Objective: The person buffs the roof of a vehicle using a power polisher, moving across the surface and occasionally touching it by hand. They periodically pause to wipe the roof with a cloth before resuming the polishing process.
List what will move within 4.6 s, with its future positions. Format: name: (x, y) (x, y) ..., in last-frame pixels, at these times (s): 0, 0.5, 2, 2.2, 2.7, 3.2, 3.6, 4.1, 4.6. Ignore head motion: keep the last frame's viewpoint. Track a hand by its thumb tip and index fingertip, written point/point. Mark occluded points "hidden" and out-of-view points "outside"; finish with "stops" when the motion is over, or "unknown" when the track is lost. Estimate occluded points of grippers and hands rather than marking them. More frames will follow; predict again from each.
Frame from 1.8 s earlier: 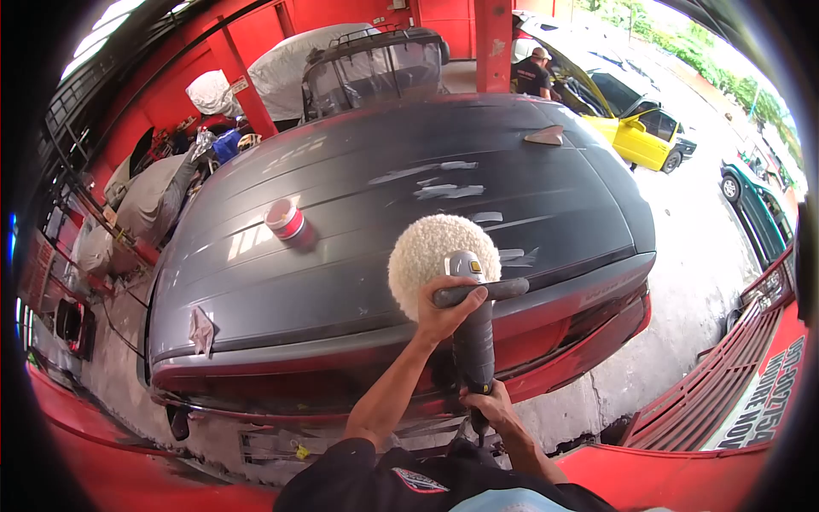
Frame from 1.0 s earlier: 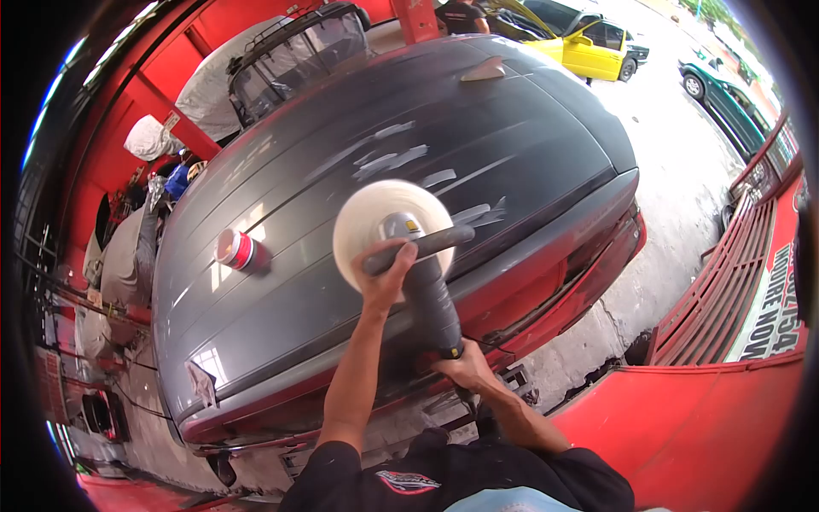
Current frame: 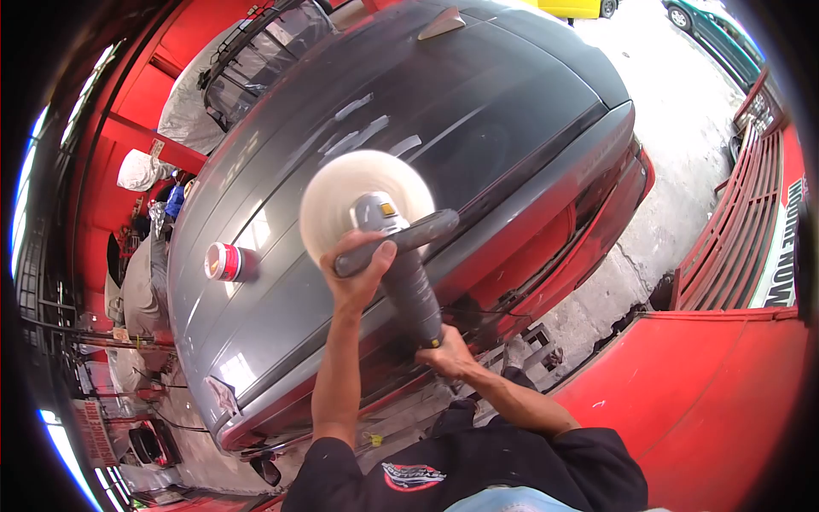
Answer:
power polisher with white wool pad: (398, 262) (442, 221) (385, 233) (432, 183) (455, 151) (384, 225) (335, 280) (343, 268) (429, 176)
left hand: (386, 239)/(380, 233) (449, 180)/(443, 176) (340, 192)/(345, 198) (395, 127)/(397, 134) (426, 95)/(429, 98) (337, 186)/(347, 190) (283, 258)/(295, 259) (289, 237)/(302, 239) (388, 129)/(394, 135)
right hand: (417, 351)/(422, 340) (442, 316)/(446, 307) (443, 307)/(450, 266) (470, 259)/(483, 230) (486, 225)/(504, 196) (422, 322)/(450, 257) (402, 364)/(402, 298) (409, 353)/(412, 284) (465, 277)/(482, 214)

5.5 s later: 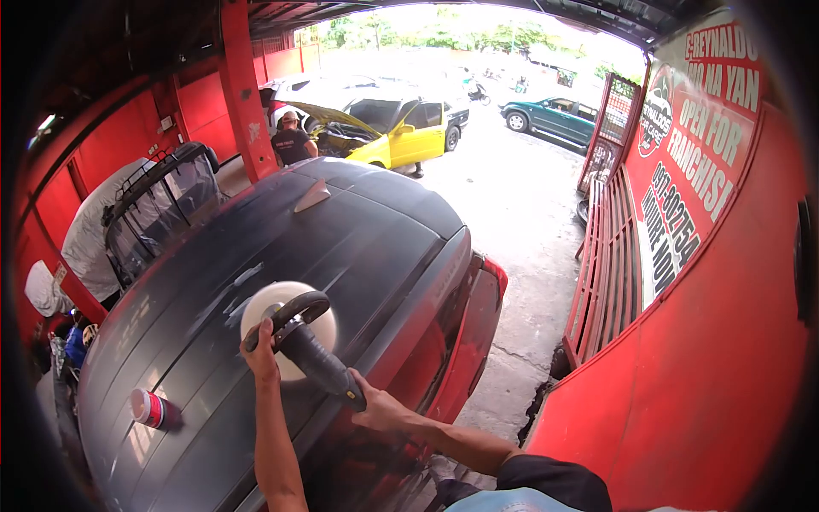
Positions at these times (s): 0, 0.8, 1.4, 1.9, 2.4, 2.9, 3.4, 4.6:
power polisher with white wool pad: (303, 347) (261, 416) (336, 327) (348, 290) (269, 375) (234, 416) (299, 312) (196, 428)
left hand: (265, 318)/(272, 323) (227, 407)/(229, 406) (321, 292)/(319, 295) (329, 249)/(330, 256) (236, 355)/(237, 357) (185, 398)/(191, 402) (270, 265)/(278, 277) (149, 406)/(154, 410)
right hand: (356, 414)/(353, 364) (335, 475)/(318, 428) (376, 403)/(372, 359) (387, 351)/(380, 310) (337, 433)/(321, 386) (306, 463)/(283, 415) (341, 362)/(348, 324) (251, 466)/(240, 425)

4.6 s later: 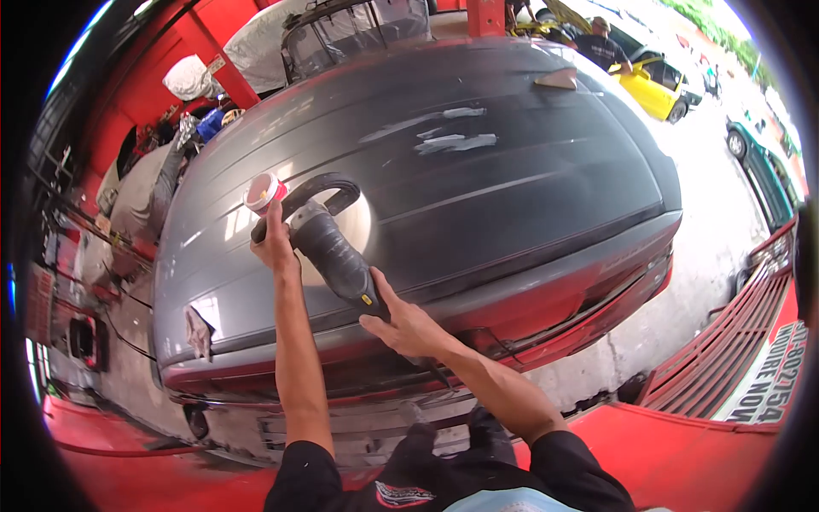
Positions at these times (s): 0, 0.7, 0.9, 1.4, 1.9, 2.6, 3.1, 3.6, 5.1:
power polisher with white wool pad: (324, 244) (535, 178) (560, 173) (531, 200) (516, 201) (488, 188) (458, 193) (596, 164) (525, 170)
left hand: (274, 198)/(278, 205) (521, 109)/(512, 117) (554, 112)/(545, 122) (354, 266)/(333, 254) (345, 277)/(321, 260) (363, 254)/(331, 231) (418, 143)/(416, 144) (597, 106)/(593, 110) (491, 104)/(485, 107)
right hand: (366, 317)/(381, 264) (544, 251)/(560, 225) (571, 244)/(585, 219) (534, 266)/(560, 237) (515, 274)/(546, 244) (503, 269)/(530, 228) (495, 272)/(510, 228) (602, 223)/(618, 202) (545, 240)/(556, 216)

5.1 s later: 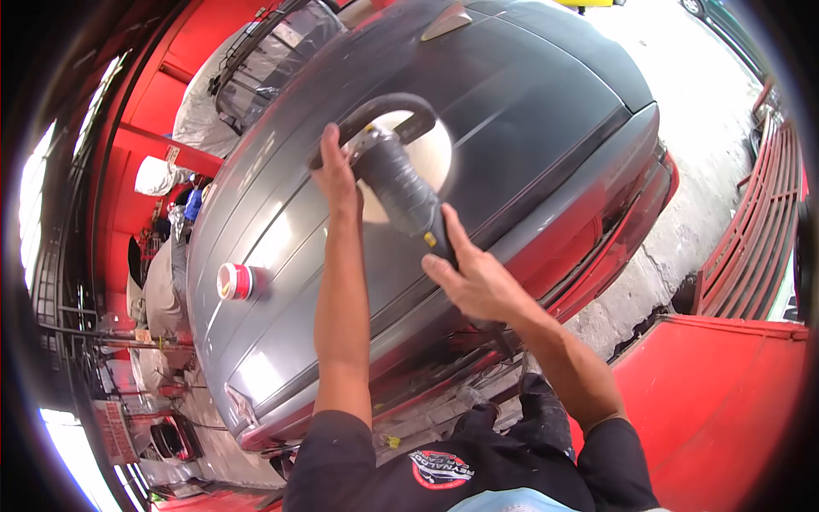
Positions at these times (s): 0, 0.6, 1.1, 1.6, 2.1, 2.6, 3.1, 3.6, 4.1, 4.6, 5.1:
power polisher with white wool pad: (393, 177) (515, 146) (351, 299) (319, 332) (420, 268) (522, 182) (458, 252) (316, 345) (502, 207) (575, 168) (342, 333)
left hand: (329, 126)/(336, 126) (490, 66)/(489, 73) (285, 276)/(302, 278) (272, 321)/(280, 337) (393, 226)/(387, 248) (523, 113)/(518, 126) (403, 182)/(423, 201) (266, 311)/(278, 307) (450, 130)/(469, 145) (577, 86)/(566, 108) (294, 312)/(310, 326)
right hand: (430, 256)/(454, 208) (525, 237)/(555, 195) (405, 383)/(422, 319) (380, 407)/(384, 355) (437, 365)/(465, 310) (521, 290)/(549, 236) (549, 362)/(554, 284) (398, 402)/(392, 335) (590, 284)/(593, 230) (635, 248)/(629, 241) (414, 402)/(426, 347)

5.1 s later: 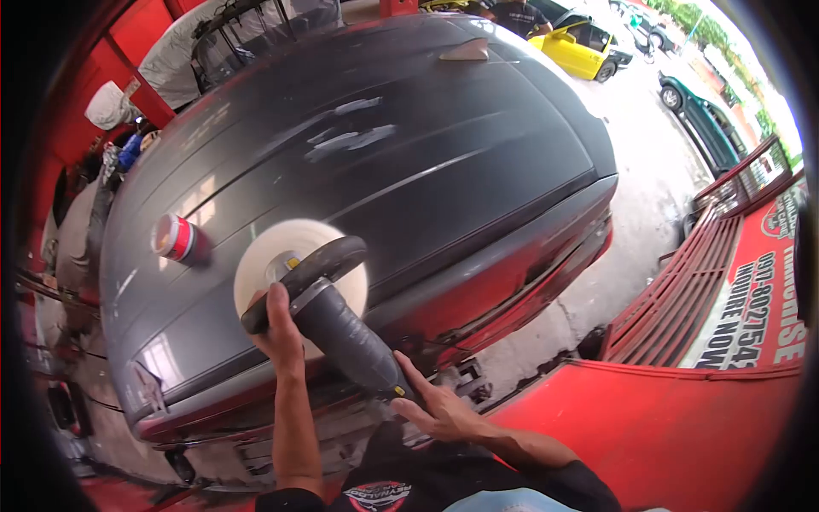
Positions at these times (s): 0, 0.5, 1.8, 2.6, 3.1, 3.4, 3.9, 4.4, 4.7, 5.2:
power polisher with white wool pad: (324, 314) (386, 271) (265, 276) (536, 141) (541, 166) (478, 175) (265, 262) (359, 149) (384, 110) (262, 142)
left hand: (270, 280)/(283, 301) (386, 230)/(370, 249) (199, 254)/(199, 242) (528, 74)/(520, 86) (550, 105)/(543, 120) (474, 109)/(475, 119) (208, 233)/(213, 224) (325, 81)/(333, 92) (364, 51)/(365, 59) (223, 99)/(226, 97)
right hand: (400, 396)/(408, 341) (394, 374)/(413, 332) (336, 347)/(335, 295) (553, 204)/(560, 183) (534, 242)/(559, 219) (478, 269)/(505, 240) (322, 365)/(334, 292) (389, 220)/(410, 166) (422, 153)/(436, 131) (293, 179)/(301, 148)

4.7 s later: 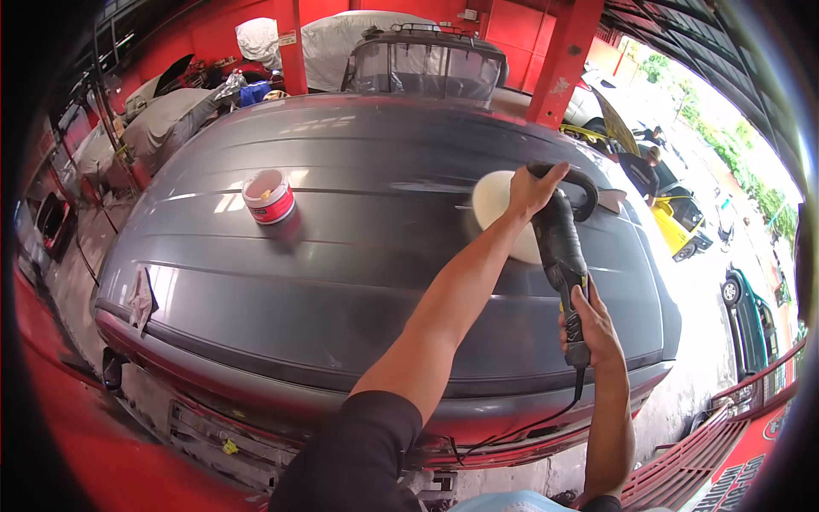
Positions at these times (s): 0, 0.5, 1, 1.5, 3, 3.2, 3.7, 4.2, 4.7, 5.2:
power polisher with white wool pad: (553, 227) (433, 182) (498, 190) (575, 214) (480, 187) (546, 207) (604, 257) (528, 231) (412, 225) (525, 237)
left hand: (564, 163)/(554, 167) (415, 112)/(412, 113) (487, 120)/(470, 131) (582, 154)/(572, 163) (460, 112)/(442, 118) (542, 135)/(522, 140) (596, 197)/(592, 206) (487, 168)/(492, 182) (345, 177)/(360, 184) (511, 165)/(502, 172)
right hand: (573, 286)/(582, 269) (459, 241)/(467, 214) (524, 246)/(529, 228) (597, 268)/(599, 251) (512, 239)/(514, 223) (572, 257)/(572, 241) (599, 352)/(621, 306) (545, 341)/(569, 280) (448, 351)/(466, 279) (519, 336)/(549, 292)

